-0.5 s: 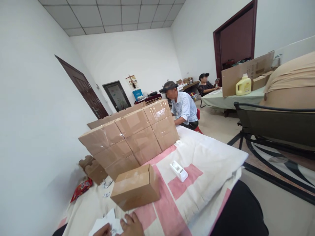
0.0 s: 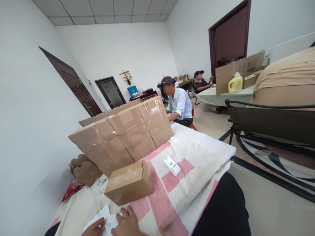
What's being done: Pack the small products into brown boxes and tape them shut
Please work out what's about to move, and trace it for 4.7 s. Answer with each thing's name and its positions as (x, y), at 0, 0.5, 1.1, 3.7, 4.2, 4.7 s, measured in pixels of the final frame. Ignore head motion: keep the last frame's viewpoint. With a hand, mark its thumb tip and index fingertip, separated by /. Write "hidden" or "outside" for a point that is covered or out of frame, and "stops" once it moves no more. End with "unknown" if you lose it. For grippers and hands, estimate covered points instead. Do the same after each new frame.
small white sticker label: (108, 227) (108, 228) (108, 228) (118, 221) (142, 174) (147, 175)
right hand: outside/(112, 233) outside/(111, 231) outside/(112, 234) (115, 225)/(114, 223) (144, 173)/(144, 177) (148, 175)/(149, 179)

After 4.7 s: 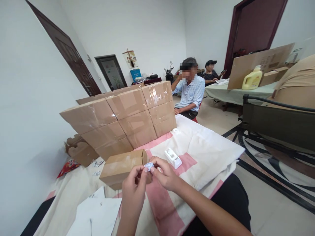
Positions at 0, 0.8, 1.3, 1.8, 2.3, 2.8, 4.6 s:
small white sticker label: (149, 167) (142, 177) (144, 179) (146, 177) (147, 175) hidden hidden
left hand: (147, 167)/(148, 171) (139, 182)/(140, 177) (143, 183)/(143, 178) (145, 181)/(146, 175) (145, 180)/(147, 175) (149, 181)/(153, 176) (156, 185)/(155, 175)
right hand: (150, 167)/(151, 171) (144, 177)/(143, 183) (149, 179)/(143, 185) (151, 177)/(147, 183) (151, 175)/(150, 181) (154, 178)/(155, 182) (161, 187)/(155, 183)

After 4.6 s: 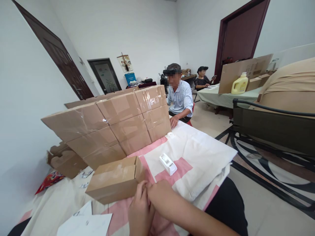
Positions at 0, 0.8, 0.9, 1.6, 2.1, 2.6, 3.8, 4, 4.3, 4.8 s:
small white sticker label: hidden (143, 190) (144, 187) (147, 175) (164, 163) (163, 163) (163, 167) (164, 169) stops
left hand: (150, 196)/(149, 185) (142, 191)/(143, 188) (143, 189)/(143, 191) (145, 177)/(144, 174) (158, 167)/(161, 162) (156, 169)/(157, 165) (161, 170)/(161, 170) (163, 171)/(163, 170) (163, 172)/(163, 169) (163, 174)/(164, 170)
right hand: (155, 198)/(149, 194) (147, 189)/(146, 193) (149, 187)/(147, 191) (149, 173)/(149, 177) (167, 152)/(166, 156) (166, 161)/(167, 165) (165, 165)/(165, 168) (165, 167)/(167, 171) (166, 168)/(169, 171) (166, 168)/(170, 171)

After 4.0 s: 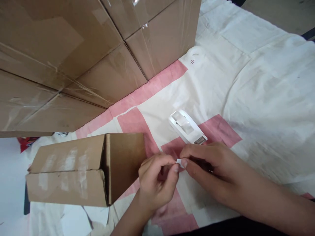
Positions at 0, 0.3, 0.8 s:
right hand: (184, 162)/(189, 178) (185, 163)/(194, 178) (184, 160)/(196, 175)

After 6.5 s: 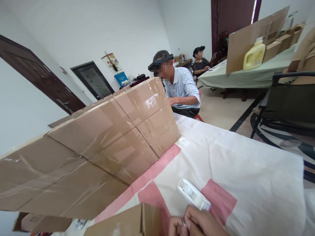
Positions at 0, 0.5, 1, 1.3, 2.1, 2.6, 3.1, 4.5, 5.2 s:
small white sticker label: hidden hidden hidden (188, 231) (186, 226) (185, 222) (188, 223) (183, 224) (182, 216)

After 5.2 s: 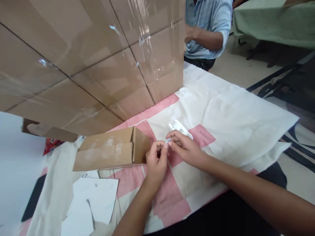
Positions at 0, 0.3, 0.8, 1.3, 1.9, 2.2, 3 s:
small brown cardboard box: (113, 149) (113, 149) (124, 148) (131, 154) (133, 161) (133, 160) (138, 141)
small white sticker label: (168, 141) (156, 145) (150, 152) (154, 168) (154, 175) hidden hidden
left hand: (167, 148)/(168, 149) (102, 161)/(98, 153) (106, 156)/(105, 143) (107, 155)/(111, 147) (98, 162)/(109, 148) (98, 169)/(101, 152) (103, 155)/(106, 144)
right hand: (168, 143)/(168, 142) (157, 145)/(158, 149) (155, 152)/(159, 150) (152, 168)/(153, 147) (155, 187)/(150, 141) (155, 192)/(153, 142) (171, 145)/(174, 103)

